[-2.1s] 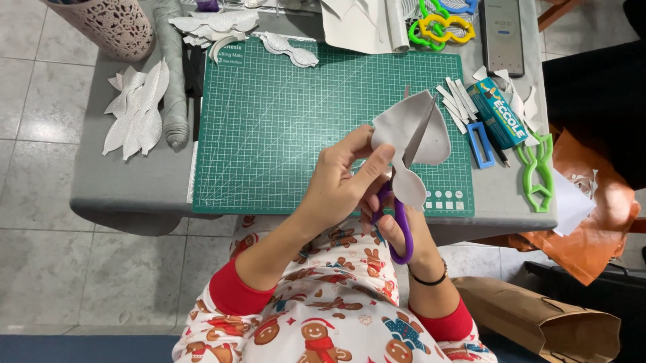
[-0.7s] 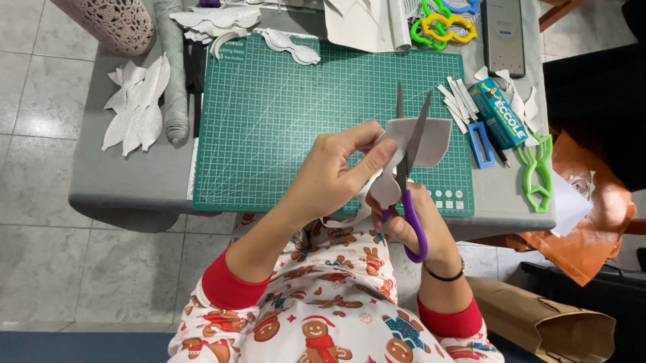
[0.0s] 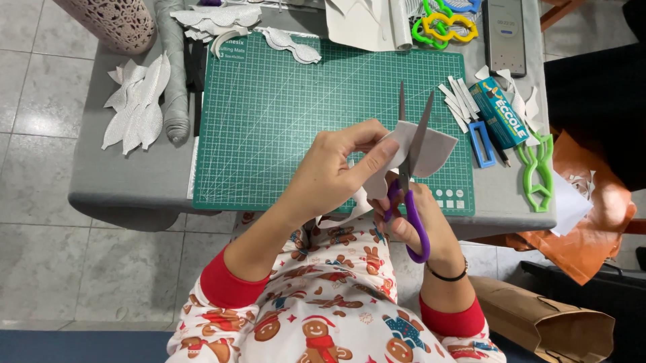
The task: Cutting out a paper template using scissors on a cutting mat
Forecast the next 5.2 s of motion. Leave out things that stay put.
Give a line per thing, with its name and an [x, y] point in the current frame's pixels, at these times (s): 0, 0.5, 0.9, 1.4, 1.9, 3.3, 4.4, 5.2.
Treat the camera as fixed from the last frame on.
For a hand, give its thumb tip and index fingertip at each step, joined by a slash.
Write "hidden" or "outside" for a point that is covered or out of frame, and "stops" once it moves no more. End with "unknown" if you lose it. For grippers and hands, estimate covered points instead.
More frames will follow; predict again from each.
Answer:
purple-handled scissors: [406, 179] [407, 181] [407, 181] [410, 180] [411, 180] [401, 175] [409, 164] [395, 155]
white sheet with ragged cut edges: [419, 156] [415, 163] [412, 166] [408, 172] [399, 176] [408, 166] [374, 171] [363, 159]
white bow-shaped cutout: [384, 169] [383, 164] [390, 157] [394, 158] [394, 157] [385, 158] [366, 135] [293, 43]
left hand: [393, 142]/[393, 164] [391, 144]/[390, 164] [395, 145]/[398, 161] [396, 145]/[397, 164] [395, 146]/[395, 164] [390, 135]/[391, 146] [376, 124]/[368, 129] [373, 158]/[368, 116]
right hand: [391, 226]/[382, 215] [388, 230]/[391, 223] [388, 233]/[381, 213] [392, 230]/[389, 213] [391, 222]/[397, 215] [378, 207]/[377, 210] [391, 198]/[412, 201] [367, 180]/[384, 184]

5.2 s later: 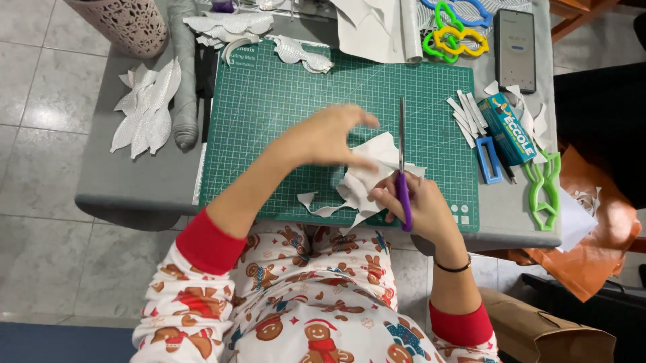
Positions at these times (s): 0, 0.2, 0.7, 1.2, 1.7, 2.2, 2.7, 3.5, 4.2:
purple-handled scissors: [402, 171] [421, 170] [427, 165] [390, 153] [454, 169] [455, 190] [401, 228] stops
white sheet with ragged cut edges: [369, 173] [372, 180] [369, 171] [359, 191] [395, 155] [399, 157] [402, 159] stops
left hand: [380, 173]/[375, 129] [366, 166]/[368, 155] [354, 144]/[360, 129] [324, 207]/[325, 195] [386, 165]/[406, 182] [396, 191]/[393, 163] [403, 194]/[399, 155] [407, 196]/[402, 151] [408, 184]/[406, 148]
right hand: [373, 195]/[390, 200] [381, 193]/[398, 193] [386, 185]/[401, 187] [381, 178]/[389, 167] [398, 190]/[419, 190] [407, 201]/[427, 210] [377, 264]/[384, 244] [380, 258]/[391, 246] [382, 255]/[393, 249]

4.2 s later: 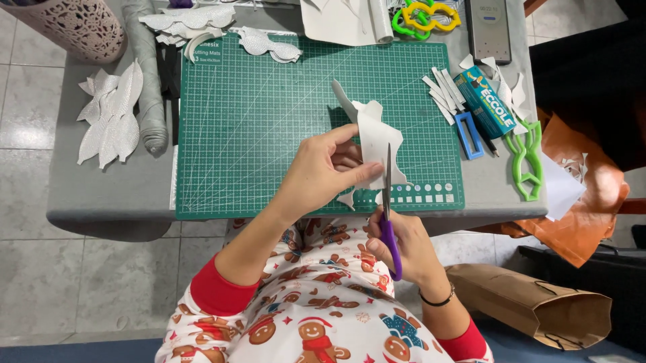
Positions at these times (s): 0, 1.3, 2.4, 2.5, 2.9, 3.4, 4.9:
purple-handled scissors: [387, 215] [394, 209] [398, 209] [398, 209] [399, 213] [396, 211] [404, 213]
white sheet with ragged cut edges: [376, 143] [371, 144] [376, 142] [376, 142] [373, 142] [374, 140] [390, 145]
left hand: [381, 169]/[377, 132] [389, 175]/[375, 142] [384, 185]/[380, 128] [385, 187]/[381, 129] [382, 186]/[381, 126] [381, 183]/[384, 126] [382, 195]/[401, 133]
right hand: [365, 243]/[378, 236] [371, 245]/[369, 236] [382, 250]/[379, 235] [385, 250]/[381, 236] [384, 254]/[388, 244] [385, 254]/[384, 239] [397, 260]/[404, 244]

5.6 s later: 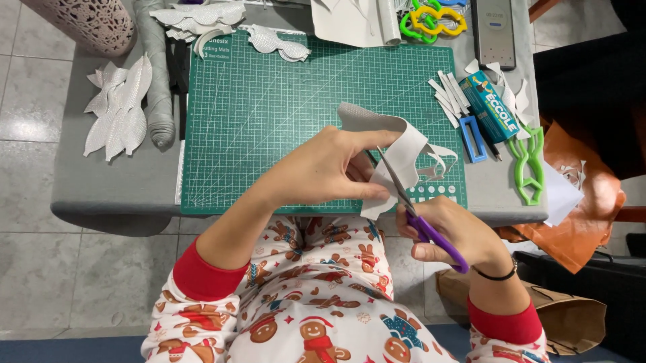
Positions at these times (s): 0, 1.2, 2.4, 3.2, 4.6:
purple-handled scissors: [412, 212] [401, 213] [397, 217] [397, 214] [396, 210]
white sheet with ragged cut edges: [403, 146] [395, 140] [392, 140] [392, 130] [386, 131]
left hand: [389, 198]/[412, 139] [378, 187]/[391, 134] [380, 171]/[390, 127] [382, 176]/[382, 125] [388, 171]/[379, 126]
right hand: [407, 255]/[417, 241] [394, 254]/[390, 248] [377, 251]/[386, 249] [377, 245]/[382, 241] [377, 241]/[369, 233]

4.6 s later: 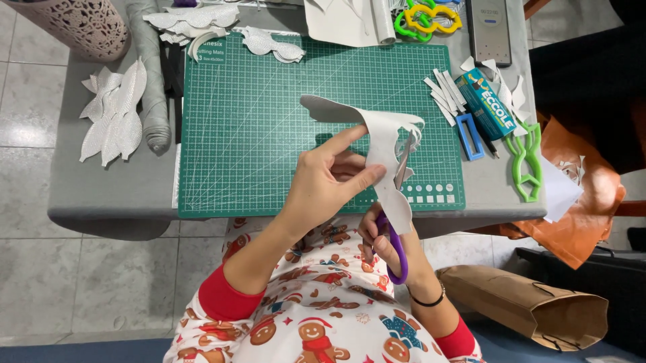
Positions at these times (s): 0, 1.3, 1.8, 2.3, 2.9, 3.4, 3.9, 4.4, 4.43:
purple-handled scissors: [394, 210] [400, 206] [399, 206] [393, 207] [374, 211] [372, 213] [374, 216] stops
white sheet with ragged cut edges: [382, 131] [391, 120] [393, 121] [386, 126] [355, 161] [365, 159] [365, 161] [368, 166] [368, 166]
white wavy cutout piece: [390, 190] [382, 191] [380, 194] [368, 192] [354, 191] [356, 192] [352, 194] stops
left hand: [384, 171]/[374, 126] [378, 176]/[378, 120] [380, 181]/[384, 119] [376, 181]/[386, 121] [362, 175]/[360, 166] [358, 178]/[360, 185] [358, 178]/[360, 187] [357, 183]/[357, 194] [357, 184]/[357, 194]
right hand: [375, 241]/[367, 233] [385, 243]/[390, 245] [388, 242]/[385, 246] [384, 248]/[382, 241] [368, 250]/[361, 242] [366, 253]/[357, 242] [361, 258]/[364, 252] [370, 255]/[373, 246] [371, 255]/[374, 246]

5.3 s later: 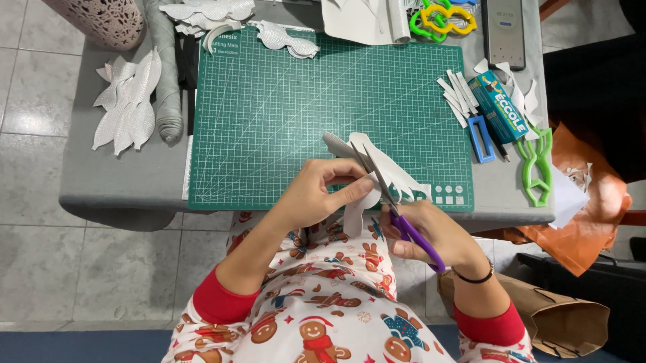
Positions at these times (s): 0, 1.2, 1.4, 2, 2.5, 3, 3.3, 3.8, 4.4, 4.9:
purple-handled scissors: [395, 210] [382, 209] [382, 211] [381, 213] [390, 221] [374, 201] [373, 201] [377, 200] [402, 140] [435, 133]
white sheet with ragged cut edges: [378, 165] [365, 156] [365, 155] [361, 154] [358, 159] [381, 188] [374, 185] [375, 184] [356, 163] [352, 163]
white wavy cutout piece: [359, 204] [371, 211] [371, 211] [351, 193] [330, 187] [336, 193] [328, 190] [325, 185] [348, 148] [382, 112]
left hand: [374, 183]/[373, 191] [375, 183]/[372, 194] [375, 182]/[372, 194] [361, 175]/[360, 184] [340, 160]/[340, 172] [348, 175]/[345, 182] [348, 171]/[342, 181] [349, 168]/[340, 178] [354, 154]/[341, 157] [349, 144]/[377, 134]
right hand: [387, 251]/[396, 242] [367, 248]/[366, 256] [365, 243]/[362, 253] [369, 251]/[369, 251] [401, 266]/[403, 264] [378, 240]/[373, 244] [376, 239]/[376, 241] [367, 238]/[378, 238] [372, 164]/[373, 164] [398, 146]/[397, 147]

